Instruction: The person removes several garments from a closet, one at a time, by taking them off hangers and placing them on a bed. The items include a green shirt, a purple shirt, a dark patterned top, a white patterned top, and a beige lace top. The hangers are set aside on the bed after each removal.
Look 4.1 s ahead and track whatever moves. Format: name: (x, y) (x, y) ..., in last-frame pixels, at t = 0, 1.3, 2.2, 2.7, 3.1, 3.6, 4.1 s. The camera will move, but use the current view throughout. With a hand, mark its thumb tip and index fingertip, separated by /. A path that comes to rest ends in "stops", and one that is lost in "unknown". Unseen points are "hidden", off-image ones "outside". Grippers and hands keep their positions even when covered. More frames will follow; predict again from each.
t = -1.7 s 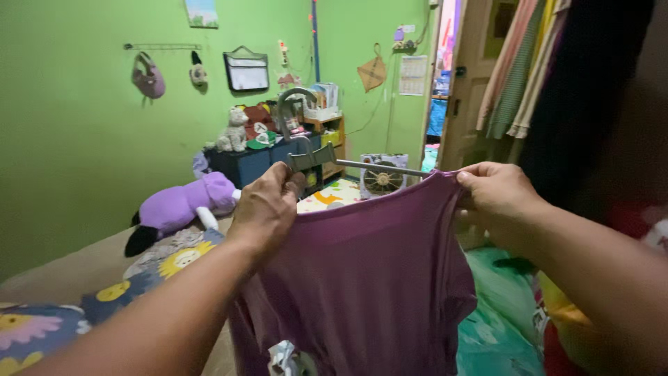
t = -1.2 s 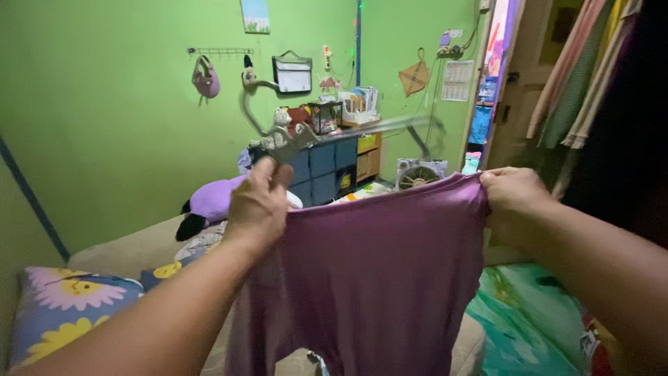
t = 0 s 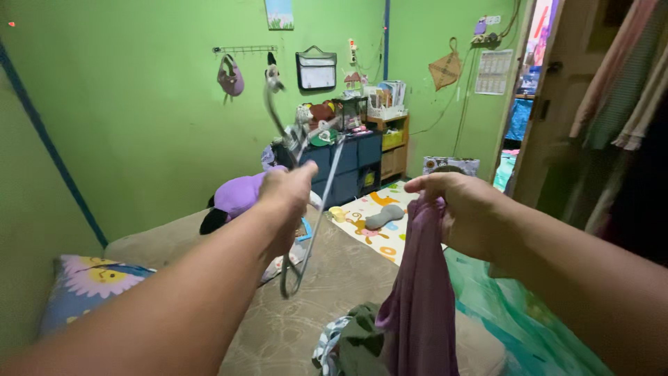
light purple shirt: (421, 296) (389, 288) (402, 291) (400, 362) stops
gray plastic hanger: (308, 204) (341, 200) (283, 253) (281, 262) (276, 276) (232, 301) (206, 348)
left hand: (311, 171)/(305, 194) (371, 196)/(348, 187) (280, 238)/(284, 249) (275, 245)/(285, 254) (262, 251)/(271, 249) (197, 279)/(209, 278) (176, 317)/(189, 323)
right hand: (417, 185)/(413, 188) (399, 273)/(395, 277) (404, 201)/(398, 197) (390, 218)/(386, 207) (348, 243)/(341, 237) (281, 266)/(296, 274) (280, 305)/(283, 271)

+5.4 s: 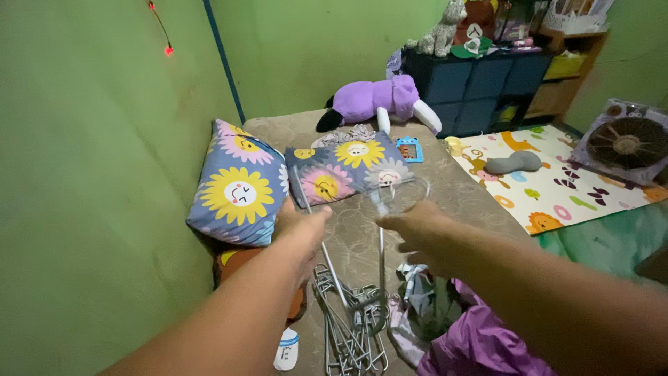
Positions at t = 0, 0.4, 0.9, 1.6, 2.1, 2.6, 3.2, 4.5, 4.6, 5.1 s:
gray plastic hanger: (350, 245) (345, 317) (345, 317) hidden hidden hidden hidden hidden hidden hidden
left hand: (328, 214)/(304, 197) (329, 210)/(299, 198) (347, 202)/(325, 186) (480, 184)/(473, 181) (661, 196)/(648, 191) outside outside unknown
right hand: (382, 223)/(390, 232) (417, 255)/(391, 227) (407, 216)/(412, 211) (563, 186)/(552, 189) outside outside outside unknown

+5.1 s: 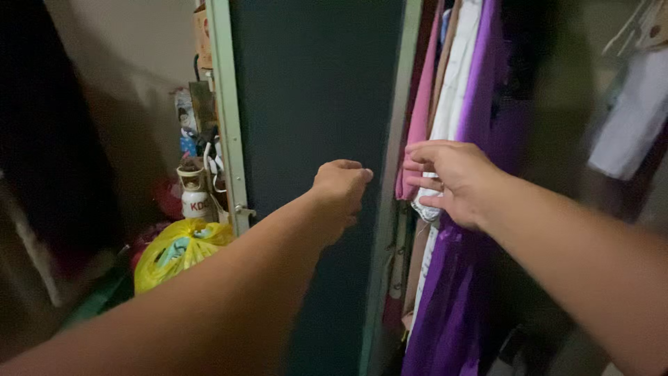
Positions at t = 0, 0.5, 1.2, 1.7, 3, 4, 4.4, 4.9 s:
left hand: (366, 173)/(360, 167) (416, 151)/(403, 144) (516, 68)/(500, 65) outside outside outside outside outside
right hand: (415, 154)/(405, 151) (463, 136)/(452, 130) (569, 50)/(553, 53) outside outside outside outside outside

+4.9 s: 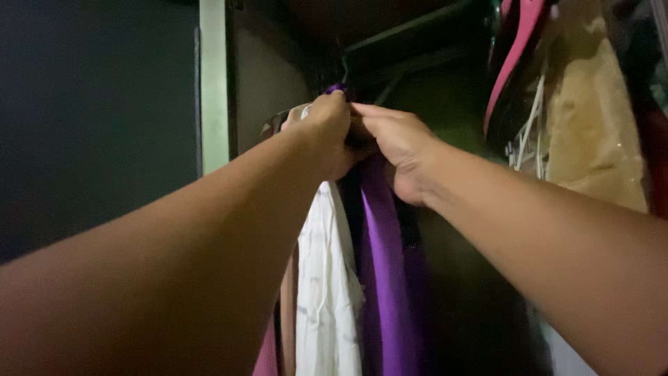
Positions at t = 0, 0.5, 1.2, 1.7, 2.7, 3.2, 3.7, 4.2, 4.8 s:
dark patterned top with purple sleeves: (388, 266) (388, 266) (388, 266) (388, 266) (388, 266) (388, 266) (388, 266) (388, 266) outside
gray plastic hanger: (344, 99) (365, 132) (384, 187) (376, 190) (307, 227) (280, 252) (256, 280) (187, 314) outside
left hand: (328, 92)/(358, 107) (359, 136)/(393, 147) (363, 195)/(389, 211) (343, 199)/(373, 216) (244, 251)/(278, 266) (212, 285)/(246, 299) (179, 310)/(210, 328) (57, 365)/outside outside
right hand: (347, 117)/(331, 105) (375, 145)/(364, 157) (379, 209)/(373, 210) (365, 211)/(371, 187) (275, 270)/(263, 258) (248, 303)/(235, 292) (200, 335)/(186, 321) outside/(132, 358) outside

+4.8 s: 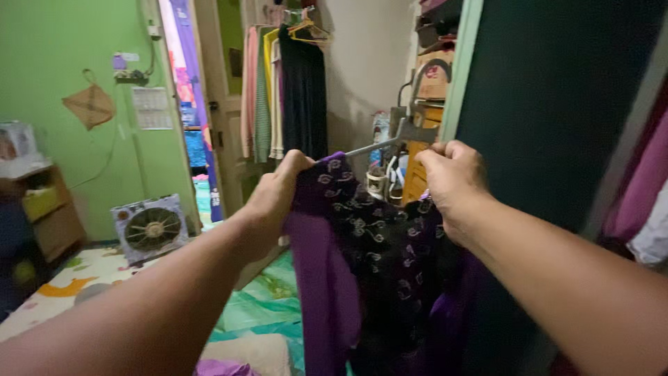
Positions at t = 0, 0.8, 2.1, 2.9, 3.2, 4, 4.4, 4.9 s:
dark patterned top with purple sleeves: (376, 266) (282, 266) (186, 341) (113, 372) outside outside outside outside
gray plastic hanger: (402, 157) (304, 168) (159, 226) (82, 217) (70, 229) (51, 248) outside outside
left hand: (305, 160)/(323, 176) (191, 168)/(199, 206) outside outside outside outside outside outside
right hand: (420, 156)/(421, 157) (333, 172)/(336, 175) (205, 214)/(208, 211) (145, 212)/(149, 207) (147, 221)/(133, 219) (123, 228)/(109, 232) (72, 238)/(63, 239) outside

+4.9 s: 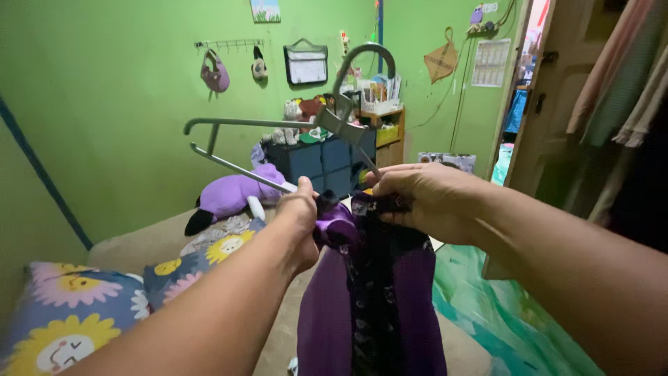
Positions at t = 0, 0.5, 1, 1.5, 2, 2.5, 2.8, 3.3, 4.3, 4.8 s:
dark patterned top with purple sleeves: (371, 292) (362, 312) (347, 306) (355, 297) (334, 246) (354, 274) (361, 282) (349, 301) (383, 273) (378, 324)
gray plastic hanger: (318, 157) (276, 174) (259, 196) (247, 210) (263, 210) (283, 218) (286, 220) (243, 214) (254, 236) (264, 246)
left hand: (302, 174)/(318, 192) (259, 196)/(286, 204) (284, 216)/(293, 212) (254, 224)/(264, 215) (246, 241)/(280, 242) (241, 225)/(271, 248) (286, 207)/(294, 244) (264, 209)/(290, 229) (263, 231)/(274, 250) (270, 243)/(275, 262)
right hand: (375, 187)/(370, 181) (397, 216)/(391, 212) (346, 257)/(344, 255) (368, 207)/(360, 211) (381, 128)/(355, 125) (400, 171)/(384, 168) (385, 177)/(367, 171) (358, 273)/(355, 279) (406, 224)/(404, 222) (393, 232)/(391, 223)

